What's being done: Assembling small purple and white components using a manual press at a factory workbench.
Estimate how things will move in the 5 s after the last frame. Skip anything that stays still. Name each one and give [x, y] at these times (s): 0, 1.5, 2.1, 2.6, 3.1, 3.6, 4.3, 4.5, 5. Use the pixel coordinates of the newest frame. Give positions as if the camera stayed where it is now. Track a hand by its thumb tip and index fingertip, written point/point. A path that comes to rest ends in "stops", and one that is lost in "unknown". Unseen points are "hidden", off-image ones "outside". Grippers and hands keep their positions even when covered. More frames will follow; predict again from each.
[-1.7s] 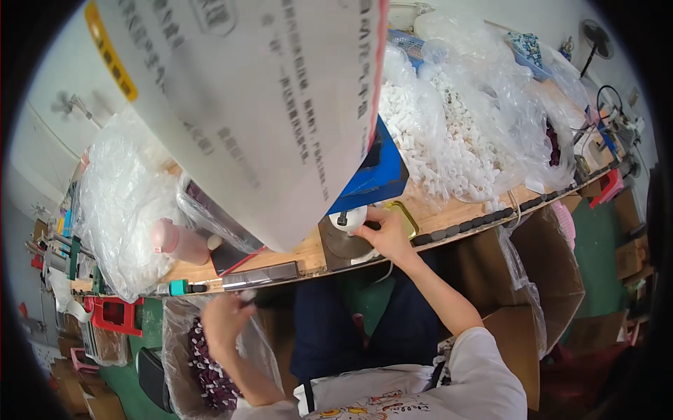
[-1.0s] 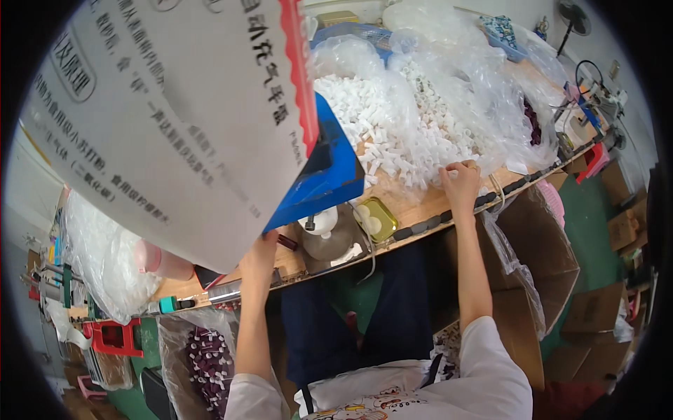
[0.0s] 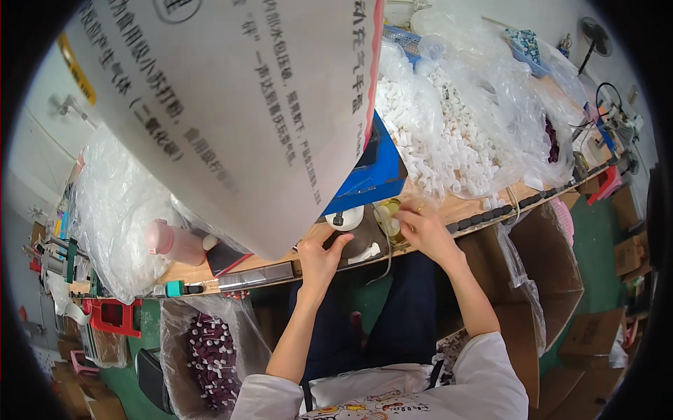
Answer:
left hand: [350, 235]/[339, 224] [353, 246]/[336, 223] [341, 231]/[333, 220] [240, 288]/[226, 282] [326, 237]/[315, 219] [352, 233]/[339, 224] [350, 237]/[343, 226] [345, 233]/[337, 224] [349, 242]/[335, 222]
right hand: [404, 222]/[397, 212] [398, 178]/[398, 173] [396, 183]/[395, 173] [347, 232]/[343, 222] [384, 223]/[386, 215] [399, 223]/[401, 218] [353, 231]/[346, 223] [369, 216]/[366, 206] [397, 182]/[401, 176]

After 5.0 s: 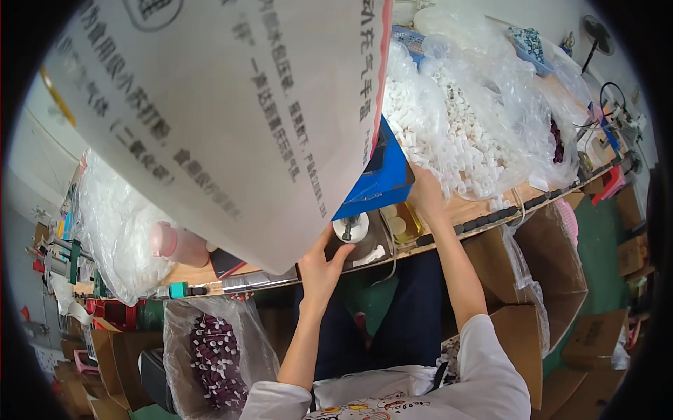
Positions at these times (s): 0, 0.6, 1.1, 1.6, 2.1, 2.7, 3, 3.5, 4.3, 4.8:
small purple tube: [332, 246] [219, 325] hidden hidden hidden hidden hidden hidden hidden hidden
small white plastic part: hidden hidden hidden hidden hidden hidden hidden hidden [460, 181] [460, 198]
left hand: [353, 244]/[338, 224] [234, 318]/[220, 309] [298, 227]/[293, 218] [355, 240]/[346, 226] [359, 239]/[349, 225] [356, 244]/[345, 228] [328, 256]/[319, 240] [226, 254]/[212, 241] [303, 230]/[297, 219] [348, 237]/[337, 219]
right hand: [401, 183]/[405, 177] [352, 232]/[348, 223] [452, 192]/[455, 183] [451, 192]/[456, 185] [371, 227]/[370, 218] [398, 185]/[398, 176] [383, 197]/[385, 190] [349, 235]/[346, 219] [463, 178]/[464, 174] [446, 199]/[447, 195]

